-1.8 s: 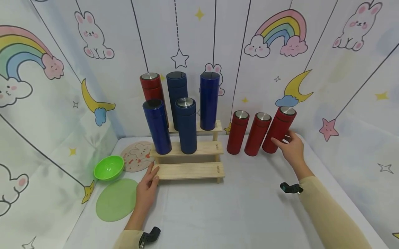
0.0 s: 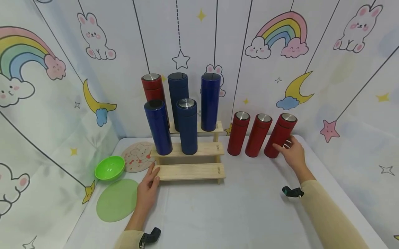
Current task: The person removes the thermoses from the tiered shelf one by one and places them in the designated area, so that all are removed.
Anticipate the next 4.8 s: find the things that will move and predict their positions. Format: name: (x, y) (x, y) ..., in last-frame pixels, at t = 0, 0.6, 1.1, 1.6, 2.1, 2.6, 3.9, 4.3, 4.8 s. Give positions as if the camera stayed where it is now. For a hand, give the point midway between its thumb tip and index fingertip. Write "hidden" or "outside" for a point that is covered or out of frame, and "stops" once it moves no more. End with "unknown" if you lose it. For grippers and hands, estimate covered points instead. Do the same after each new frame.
right hand: (282, 138) (296, 128) (288, 126) (260, 129) (233, 132) (217, 134) (194, 132) (191, 133) (189, 131)

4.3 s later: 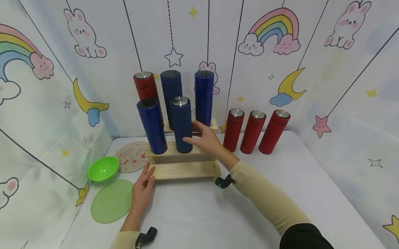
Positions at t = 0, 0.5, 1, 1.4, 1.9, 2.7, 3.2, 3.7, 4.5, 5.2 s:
matte blue thermos with silver top: (182, 125) (182, 125) (183, 125) (187, 125) (196, 125) (212, 127) (221, 127) (227, 128) (236, 132) (238, 140)
right hand: (185, 131) (183, 129) (185, 129) (189, 128) (197, 129) (214, 131) (223, 131) (229, 131) (238, 135) (240, 143)

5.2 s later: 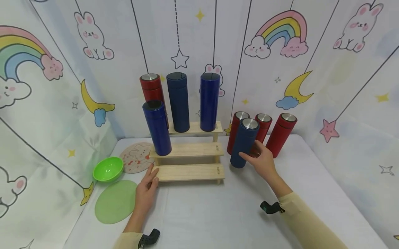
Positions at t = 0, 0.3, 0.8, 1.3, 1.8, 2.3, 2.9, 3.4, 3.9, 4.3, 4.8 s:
right hand: (245, 146) (245, 149) (244, 151) (244, 151) (244, 151) (246, 150) (254, 130) (248, 122) (236, 125) (218, 127) (205, 130)

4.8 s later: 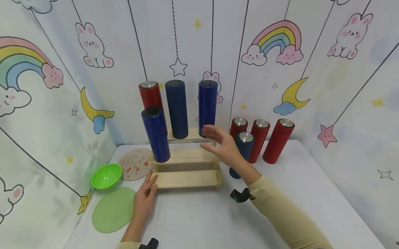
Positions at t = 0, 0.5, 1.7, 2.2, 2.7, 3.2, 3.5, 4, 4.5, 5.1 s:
glossy blue thermos with black top: (156, 135) (156, 135) (156, 135) (156, 135) (156, 134) (156, 134) (163, 135) (172, 137) (180, 139) (185, 141)
right hand: (203, 135) (193, 137) (168, 140) (162, 138) (159, 137) (160, 137) (165, 138) (174, 140) (181, 142) (188, 144)

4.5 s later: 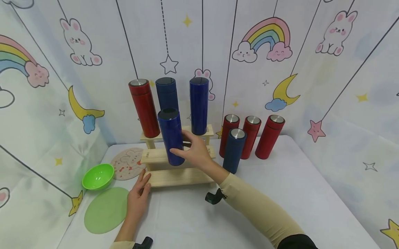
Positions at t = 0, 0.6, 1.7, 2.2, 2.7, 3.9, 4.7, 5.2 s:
glossy blue thermos with black top: (172, 137) (177, 139) (197, 144) (205, 145) (216, 149) (242, 152) (256, 148) (258, 150)
right hand: (173, 140) (180, 142) (200, 148) (208, 150) (220, 155) (246, 156) (258, 151) (261, 153)

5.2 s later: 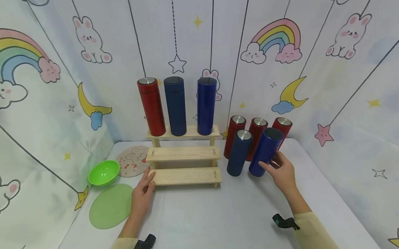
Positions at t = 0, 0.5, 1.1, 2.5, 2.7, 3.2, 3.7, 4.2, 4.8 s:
right hand: (266, 155) (264, 157) (263, 158) (273, 129) (266, 126) (245, 116) (226, 109) (216, 109) (207, 113)

